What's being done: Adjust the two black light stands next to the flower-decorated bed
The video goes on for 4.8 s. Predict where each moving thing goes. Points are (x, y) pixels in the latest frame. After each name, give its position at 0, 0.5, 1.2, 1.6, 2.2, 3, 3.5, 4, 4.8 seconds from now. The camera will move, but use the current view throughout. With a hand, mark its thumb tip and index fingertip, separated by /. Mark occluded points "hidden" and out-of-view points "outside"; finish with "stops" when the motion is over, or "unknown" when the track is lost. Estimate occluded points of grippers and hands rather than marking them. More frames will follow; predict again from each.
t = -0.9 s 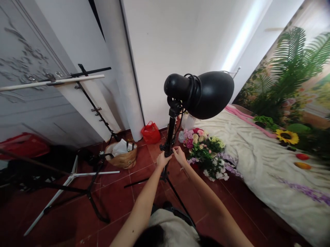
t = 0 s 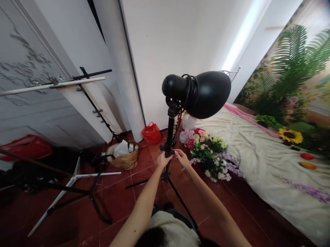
left hand: (172, 156)/(168, 154) (173, 156)/(169, 154) (172, 156)/(168, 154) (173, 156)/(169, 154) (173, 157)/(169, 154) (171, 177)/(171, 176) outside outside unknown
right hand: (176, 152)/(174, 151) (173, 147)/(176, 153) (177, 155)/(174, 149) (174, 152)/(174, 150) (175, 154)/(176, 154) (181, 185)/(179, 187) outside unknown

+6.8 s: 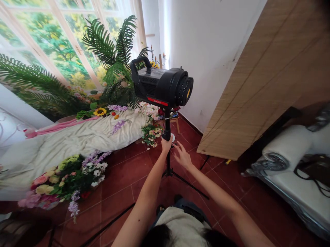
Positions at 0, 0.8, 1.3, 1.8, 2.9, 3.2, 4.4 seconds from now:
black light stand with red-labeled LED studio light: (167, 111) (167, 110) (166, 64) (165, 53) stops
right hand: (175, 154)/(174, 146) (164, 136)/(165, 131) (161, 114)/(164, 108) (160, 110)/(163, 103) (175, 150)/(175, 142) (175, 143)/(176, 142) (174, 143)/(175, 148)

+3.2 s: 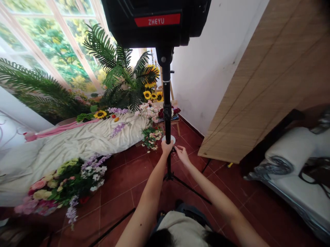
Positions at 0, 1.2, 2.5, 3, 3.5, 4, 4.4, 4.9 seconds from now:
black light stand with red-labeled LED studio light: (166, 60) (164, 59) (161, 62) (163, 63) (168, 143) (168, 143) hidden hidden
left hand: (173, 141)/(172, 144) (173, 141)/(172, 144) (174, 140)/(173, 143) (172, 154)/(170, 150) unknown
right hand: (176, 148)/(177, 146) (175, 147)/(176, 153) (177, 147)/(177, 152) (177, 149)/(176, 152) (142, 202)/(145, 205) outside outside outside

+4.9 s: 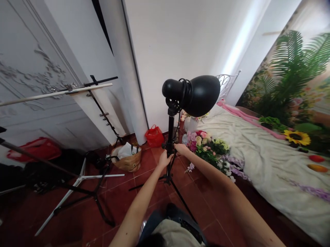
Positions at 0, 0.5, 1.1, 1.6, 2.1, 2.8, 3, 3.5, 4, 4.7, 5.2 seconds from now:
black light stand with dome reflector lamp: (172, 115) (173, 115) (173, 117) (173, 115) (173, 116) (178, 89) (184, 49) (180, 72) (179, 76) stops
left hand: (173, 154)/(171, 150) (172, 153)/(169, 151) (172, 153)/(169, 150) (172, 153)/(169, 151) (171, 154)/(170, 151) (171, 154)/(168, 149) (171, 154)/(169, 150) (174, 146)/(173, 148) stops
right hand: (178, 153)/(175, 147) (175, 150)/(173, 146) (174, 150)/(173, 147) (178, 156)/(174, 148) (165, 153)/(172, 142) (164, 128)/(167, 128) (163, 114)/(167, 113) (163, 122)/(167, 122) (171, 140)/(172, 133) (179, 148)/(180, 146) (175, 146)/(176, 149)

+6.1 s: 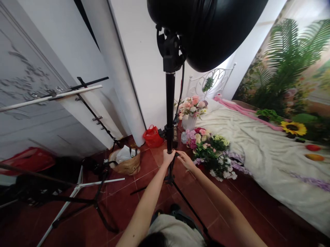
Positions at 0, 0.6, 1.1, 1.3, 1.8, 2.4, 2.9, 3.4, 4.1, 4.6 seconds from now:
left hand: (175, 151)/(174, 152) (175, 151)/(173, 153) (176, 151)/(174, 154) (176, 154)/(174, 154) (177, 231)/(176, 235) outside unknown
right hand: (179, 157)/(176, 152) (176, 152)/(178, 156) (177, 149)/(175, 152) (179, 154)/(178, 158) outside unknown

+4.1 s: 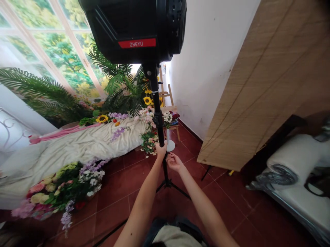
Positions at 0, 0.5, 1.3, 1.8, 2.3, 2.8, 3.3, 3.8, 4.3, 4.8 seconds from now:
black light stand with red-labeled LED studio light: (152, 73) (152, 73) (153, 74) (154, 74) (153, 74) (157, 115) (158, 122) stops
left hand: (166, 142)/(164, 146) (166, 142)/(164, 146) (166, 143)/(166, 146) (166, 143)/(165, 147) (168, 146)/(165, 146) (168, 153)/(166, 151) stops
right hand: (170, 154)/(173, 156) (169, 157)/(169, 156) (171, 162)/(170, 155) (167, 147)/(165, 141) (151, 121)/(157, 114) (156, 141)/(160, 135) (158, 145)/(161, 139) (158, 151)/(161, 141) (168, 158)/(169, 153) (170, 154)/(170, 160)

